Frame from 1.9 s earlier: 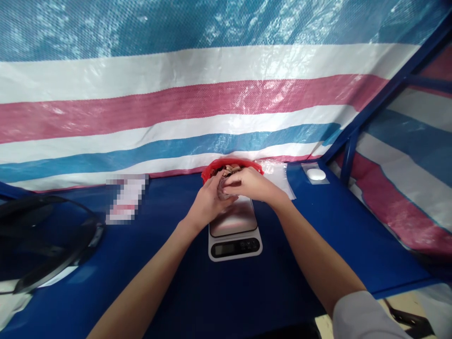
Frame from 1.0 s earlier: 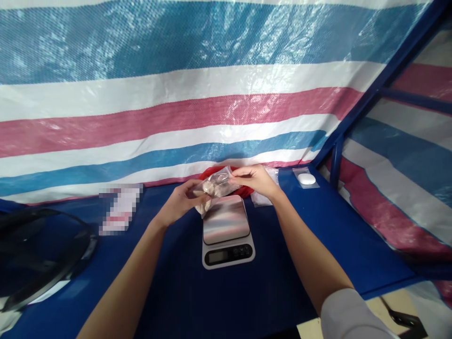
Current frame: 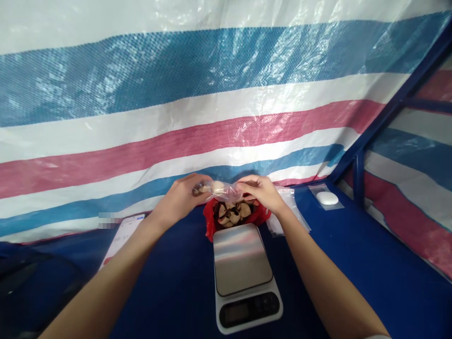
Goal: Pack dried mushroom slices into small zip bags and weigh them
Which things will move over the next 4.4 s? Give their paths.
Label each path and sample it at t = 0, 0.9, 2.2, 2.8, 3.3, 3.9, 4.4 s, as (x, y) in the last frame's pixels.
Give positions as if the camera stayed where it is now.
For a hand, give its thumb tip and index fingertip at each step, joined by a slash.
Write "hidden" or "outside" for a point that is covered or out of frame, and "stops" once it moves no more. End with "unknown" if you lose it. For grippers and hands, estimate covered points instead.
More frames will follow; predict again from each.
left hand: (212, 192)/(213, 184) (221, 187)/(217, 177) (212, 184)/(208, 185) (212, 186)/(208, 189) (209, 181)/(206, 184) (207, 183)/(204, 187) (210, 182)/(207, 186)
right hand: (236, 186)/(236, 184) (240, 189)/(238, 191) (242, 190)/(240, 192) (240, 192)/(237, 195) (241, 189)/(237, 191) (236, 195)/(234, 198) (246, 188)/(242, 190)

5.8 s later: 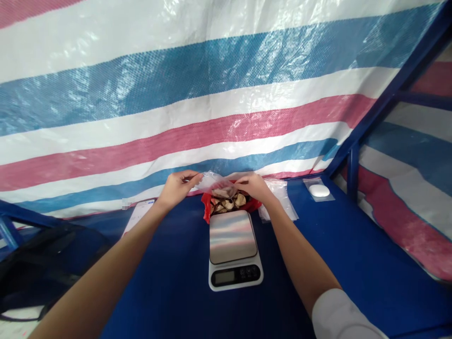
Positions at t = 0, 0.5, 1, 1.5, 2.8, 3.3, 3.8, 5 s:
small clear zip bag: (217, 184) (214, 180) (213, 178) (211, 173) (208, 183) (208, 179) (212, 169) (208, 175)
left hand: (204, 176)/(202, 180) (202, 170)/(201, 176) (201, 172)/(198, 177) (197, 166)/(196, 172) (192, 174)/(191, 177) (200, 167)/(199, 174) (199, 156)/(200, 164) (197, 163)/(198, 166)
right hand: (234, 184)/(231, 187) (229, 187)/(228, 189) (230, 183)/(227, 185) (234, 179)/(230, 179) (231, 183)/(229, 186) (223, 185)/(221, 187) (227, 178)/(225, 183) (227, 184)/(227, 180)

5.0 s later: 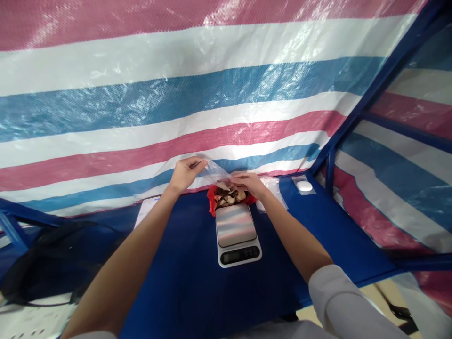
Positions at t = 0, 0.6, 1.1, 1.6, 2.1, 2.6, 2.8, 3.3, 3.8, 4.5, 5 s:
left hand: (208, 163)/(207, 166) (209, 170)/(208, 175) (212, 167)/(209, 174) (210, 167)/(208, 173) (211, 169)/(209, 173) (207, 174)/(205, 178) (209, 174)/(207, 178) (209, 172)/(207, 177) (207, 168)/(205, 173) (205, 170)/(204, 175) (205, 171)/(205, 177)

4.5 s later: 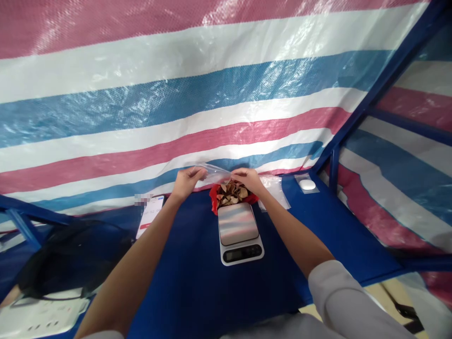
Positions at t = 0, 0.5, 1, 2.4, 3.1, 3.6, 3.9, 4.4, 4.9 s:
small clear zip bag: (214, 174) (217, 176) (216, 178) (215, 178) (209, 177) (209, 175) (213, 180) (219, 193) (238, 210)
left hand: (206, 170)/(206, 175) (207, 171)/(207, 177) (207, 173)/(208, 178) (207, 175)/(206, 178) (201, 171)/(200, 174) (201, 169)/(200, 173) (202, 176)/(202, 179) (210, 199)/(210, 200) (221, 208)/(216, 201)
right hand: (231, 176)/(230, 175) (235, 177)/(231, 176) (231, 182)/(228, 182) (235, 179)/(230, 178) (231, 189)/(229, 188) (231, 188)/(228, 190) (232, 185)/(230, 185) (240, 195)/(238, 190) (254, 203)/(253, 200)

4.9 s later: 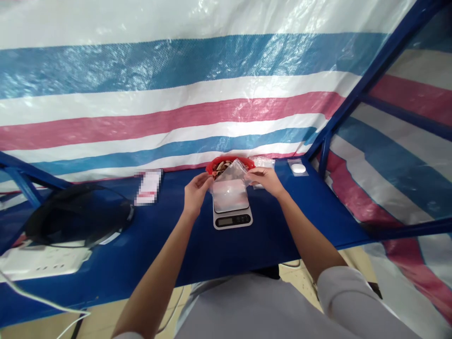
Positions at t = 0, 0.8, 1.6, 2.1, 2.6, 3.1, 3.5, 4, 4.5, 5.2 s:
small clear zip bag: (230, 182) (259, 186) (265, 171) stops
left hand: (215, 178)/(211, 173) (258, 173)/(255, 177) (269, 189)/(270, 186) (270, 189)/(269, 185) (271, 191)/(269, 185) (269, 190)/(268, 184) (272, 188)/(269, 183) (241, 191)/(242, 184) (205, 198)/(203, 189) (208, 200)/(205, 189)
right hand: (246, 175)/(245, 175) (266, 170)/(264, 169) (268, 158)/(267, 158) (267, 166)/(260, 164) (259, 172)/(254, 163) (258, 172)/(253, 165) (269, 165)/(262, 161) (263, 186)/(256, 181) (254, 195)/(249, 187) (253, 196)/(249, 187)

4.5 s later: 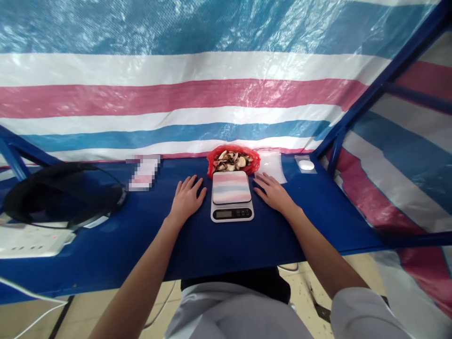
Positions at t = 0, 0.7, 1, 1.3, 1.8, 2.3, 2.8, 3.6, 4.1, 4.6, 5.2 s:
small clear zip bag: (270, 166) (270, 166) (270, 166) (270, 166) (270, 166) (270, 166) (266, 168) (267, 165) (243, 169) (233, 168) (225, 163)
left hand: (204, 188)/(202, 179) (206, 190)/(204, 179) (206, 190)/(204, 179) (206, 190)/(205, 179) (199, 179)/(197, 172) (202, 179)/(200, 170) (202, 179)/(200, 170) (203, 172)/(204, 166) (236, 164)/(238, 164) (221, 161)/(220, 162) (217, 155)/(217, 152)
right hand: (256, 189)/(252, 180) (255, 190)/(251, 180) (256, 190)/(252, 181) (256, 190)/(252, 181) (266, 176)/(262, 171) (262, 168)/(260, 158) (261, 166)/(259, 165) (272, 156)/(271, 155) (252, 159)/(246, 160) (248, 153)/(241, 157) (231, 151)/(229, 150)

